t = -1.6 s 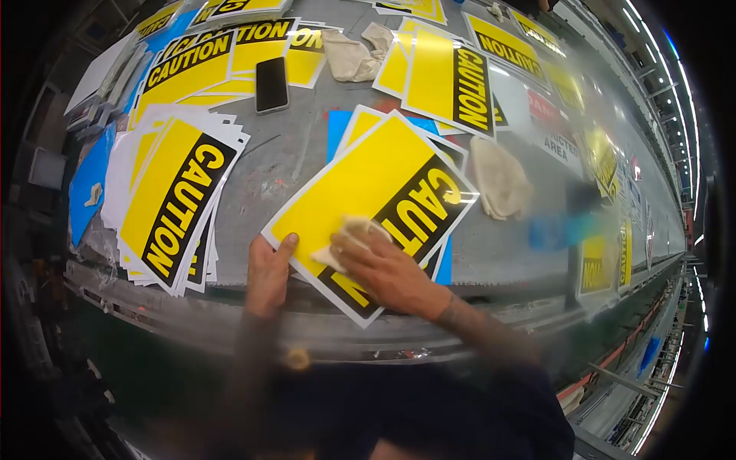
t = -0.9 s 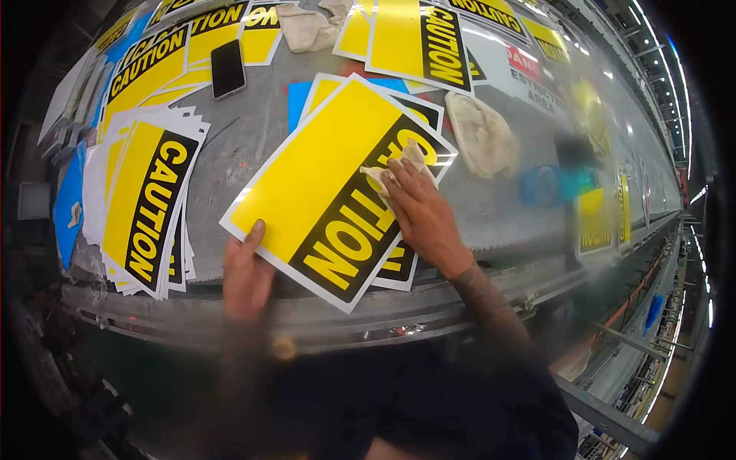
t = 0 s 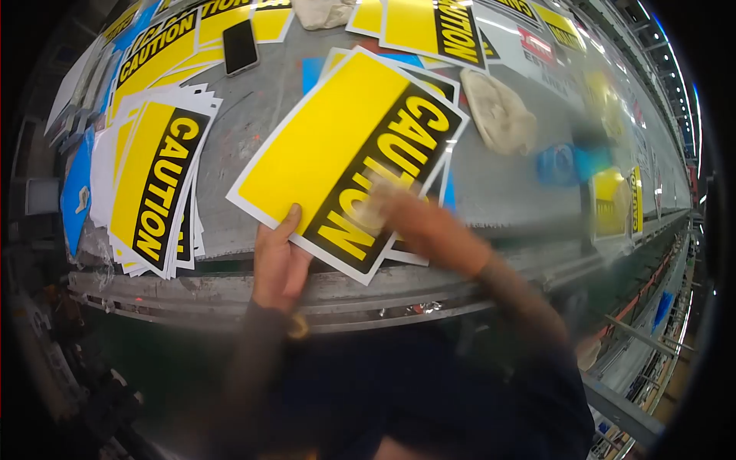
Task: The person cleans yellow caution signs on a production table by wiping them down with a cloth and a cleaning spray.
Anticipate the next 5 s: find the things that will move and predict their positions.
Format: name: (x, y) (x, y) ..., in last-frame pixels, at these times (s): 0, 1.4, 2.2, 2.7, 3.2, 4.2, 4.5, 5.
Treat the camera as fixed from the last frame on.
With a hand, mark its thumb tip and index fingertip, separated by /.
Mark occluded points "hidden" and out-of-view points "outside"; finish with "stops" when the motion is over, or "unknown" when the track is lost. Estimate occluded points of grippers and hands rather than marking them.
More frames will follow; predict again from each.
yellow caution sign: (348, 159) (328, 173) (330, 177) (329, 172) (323, 171) (321, 186) (335, 153) (343, 161)
cream wiping cloth: (375, 201) (413, 113) (326, 138) (295, 134) (350, 100) (288, 109) (276, 162) (281, 149)
left hand: (295, 206)/(292, 187) (308, 263)/(296, 244) (308, 256)/(298, 238) (309, 252)/(298, 231) (310, 254)/(301, 236) (306, 250)/(297, 231) (316, 221)/(313, 201) (316, 210)/(316, 190)
right hand: (398, 225)/(375, 209) (412, 147)/(395, 119) (351, 163)/(331, 142) (318, 149)/(296, 129) (367, 122)/(344, 101) (303, 139)/(284, 119) (313, 160)/(286, 143) (312, 161)/(284, 145)

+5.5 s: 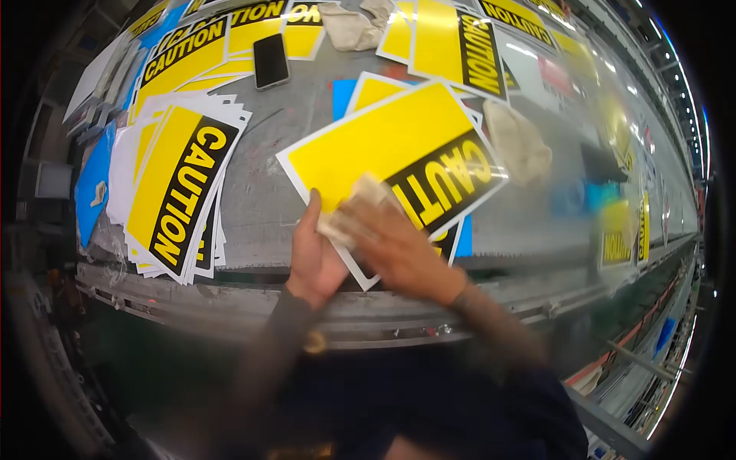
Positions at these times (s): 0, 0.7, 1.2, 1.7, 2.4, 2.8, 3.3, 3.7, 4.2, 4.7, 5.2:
yellow caution sign: (393, 172) (387, 172) (363, 170) (363, 172) (360, 172) (357, 167) (365, 162) (332, 167) (169, 186) stops
yellow caution sign: (377, 92) (377, 92) (377, 92) (377, 92) (377, 92) (377, 92) (377, 92) (377, 92) (377, 92) (377, 92) (400, 174)
cream wiping cloth: (354, 207) (459, 146) (362, 203) (466, 107) (451, 97) (368, 117) (344, 215) (486, 118) (438, 142) (446, 105) (376, 201)
left hand: (313, 190)/(347, 179) (336, 198)/(344, 185) (306, 208)/(324, 200) (313, 213)/(323, 199) (297, 210)/(324, 198) (304, 210)/(324, 198) (301, 211)/(326, 200) (250, 217)/(267, 196) (143, 236)/(117, 245) (282, 258)/(264, 224) (330, 270)/(308, 219)
right hand: (367, 244)/(345, 217) (452, 182)/(445, 150) (363, 255)/(346, 227) (473, 132)/(472, 100) (449, 115)/(447, 89) (389, 144)/(372, 116) (358, 258)/(330, 234) (480, 147)/(473, 122) (454, 182)/(434, 160) (460, 139)/(451, 102) (399, 241)/(372, 224)

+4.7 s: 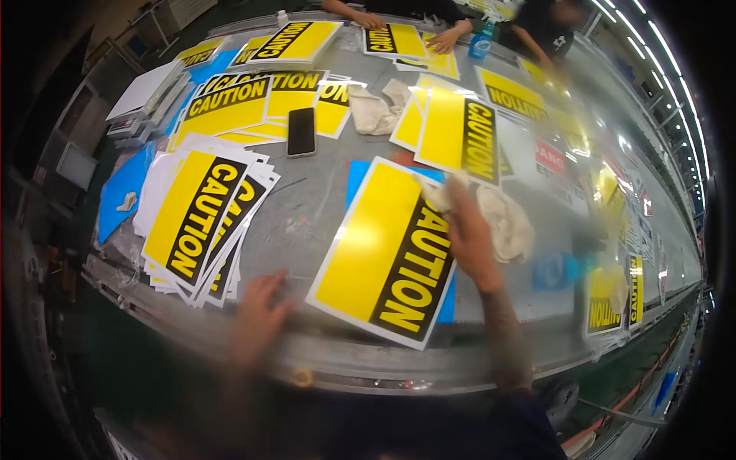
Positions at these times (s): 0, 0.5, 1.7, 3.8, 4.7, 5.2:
yellow caution sign: (389, 251) (394, 247) (385, 252) (381, 216) (380, 254) (379, 254)
cream wiping cloth: (438, 192) (373, 267) (455, 190) hidden (360, 197) (340, 227)
left hand: (289, 301)/(279, 271) (327, 318)/(316, 274) (318, 305)/(310, 254) (317, 246)/(312, 228) (297, 257)/(297, 241) (299, 257)/(298, 241)
right hand: (448, 221)/(442, 190) (388, 302)/(368, 285) (450, 202)/(456, 191) (358, 283)/(372, 238) (358, 223)/(355, 199) (356, 234)/(349, 212)

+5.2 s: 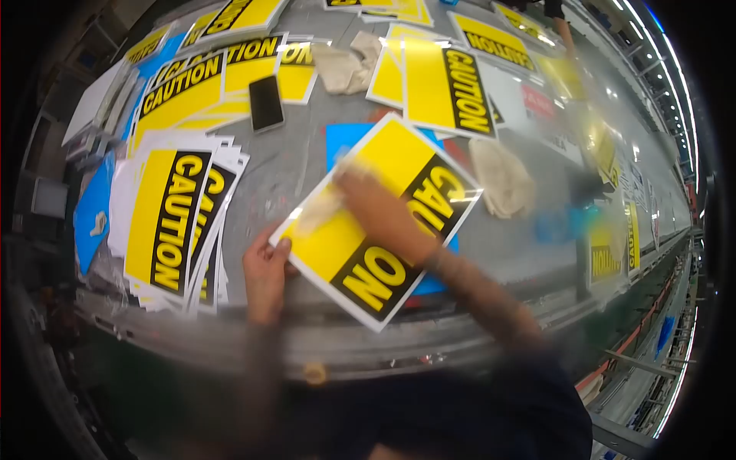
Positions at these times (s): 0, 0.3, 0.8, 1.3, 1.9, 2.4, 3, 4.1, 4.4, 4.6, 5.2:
yellow caution sign: (377, 219) (370, 235) (401, 214) (389, 226) (369, 233) (375, 225) (376, 214) stops
cream wiping cloth: (331, 195) (367, 135) (363, 136) (360, 135) (367, 133) (365, 190) (341, 274) (380, 259) (424, 204) (436, 167) (413, 184)
left hand: (291, 238)/(286, 219) (288, 260)/(282, 220) (307, 241)/(295, 193) (332, 218)/(310, 175) (283, 243)/(281, 223) (286, 237)/(292, 220) (315, 248)/(300, 227) stops
right hand: (351, 201)/(339, 177) (386, 147)/(380, 126) (379, 146)/(372, 126) (379, 147)/(371, 127) (382, 146)/(380, 123) (386, 201)/(374, 178) (358, 297)/(337, 276) (388, 280)/(374, 260) (416, 235)/(412, 207) (430, 200)/(429, 173) (423, 213)/(413, 187)

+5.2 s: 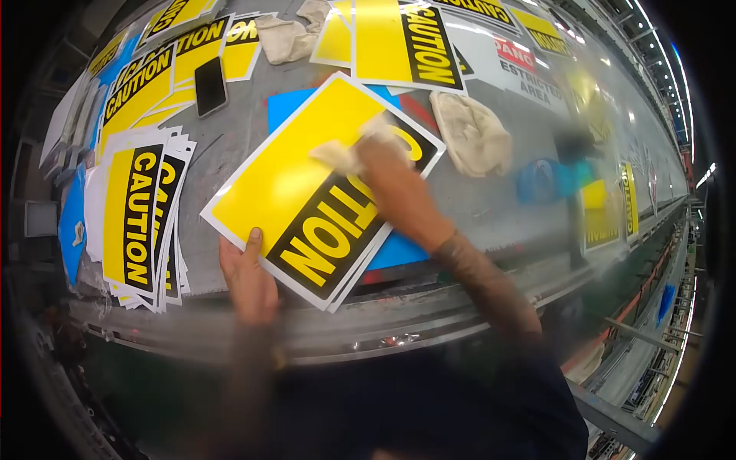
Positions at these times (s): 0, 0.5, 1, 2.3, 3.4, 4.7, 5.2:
yellow caution sign: (324, 187) (322, 185) (322, 182) (320, 183) (319, 183) (148, 199) (137, 208)
yellow caution sign: (249, 275) (249, 275) (249, 275) (249, 275) (249, 275) (249, 275) (321, 192)
cream wiping cloth: (359, 146) (376, 128) (382, 130) (281, 253) (393, 114) (444, 120) (415, 150)
left hand: (259, 228)/(239, 208) (261, 231)/(240, 212) (260, 228)/(240, 211) (261, 230)/(245, 210) (261, 229)/(239, 210) (123, 260)/(98, 266) (244, 237)/(223, 206)
right hand: (375, 177)/(358, 148) (391, 150)/(387, 127) (395, 144)/(391, 121) (303, 287)/(278, 265) (398, 143)/(380, 125) (466, 124)/(466, 107) (442, 174)/(441, 140)

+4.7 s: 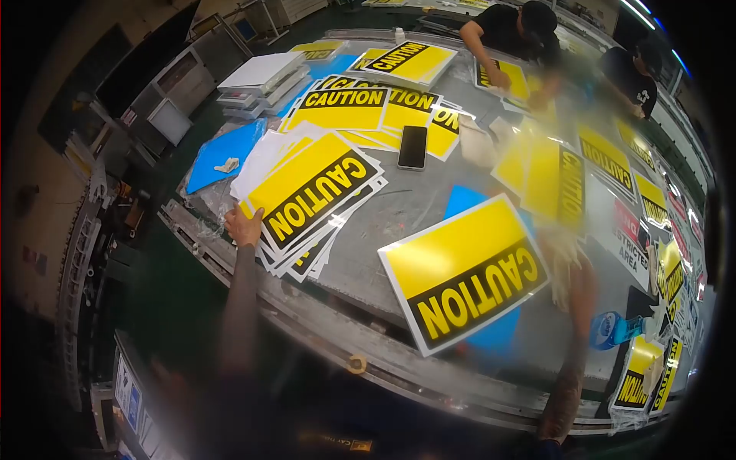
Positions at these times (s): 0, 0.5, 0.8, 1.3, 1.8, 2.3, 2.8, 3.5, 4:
cream wiping cloth: (560, 259) (542, 269) (512, 311) (517, 313) (517, 313) (517, 313) (517, 313) (519, 310) (463, 285)
blue spray bottle: (614, 330) (614, 330) (614, 330) (614, 330) (504, 362) (476, 358) (590, 335) (596, 332) (596, 332)
left hand: (262, 214)/(235, 200) (398, 268)/(395, 238) (403, 276)/(396, 239) (389, 275)/(391, 241) (383, 261)/(389, 240) (380, 256)/(388, 239) (376, 247)/(382, 235) (384, 253)/(390, 242) (379, 260)/(389, 242)
right hand: (573, 267)/(578, 255) (550, 290)/(559, 267) (518, 329)/(527, 304) (641, 327)/(652, 324) (490, 360)/(504, 340) (461, 359)/(459, 331) (623, 297)/(625, 293) (525, 325)/(543, 309) (448, 313)/(444, 291)

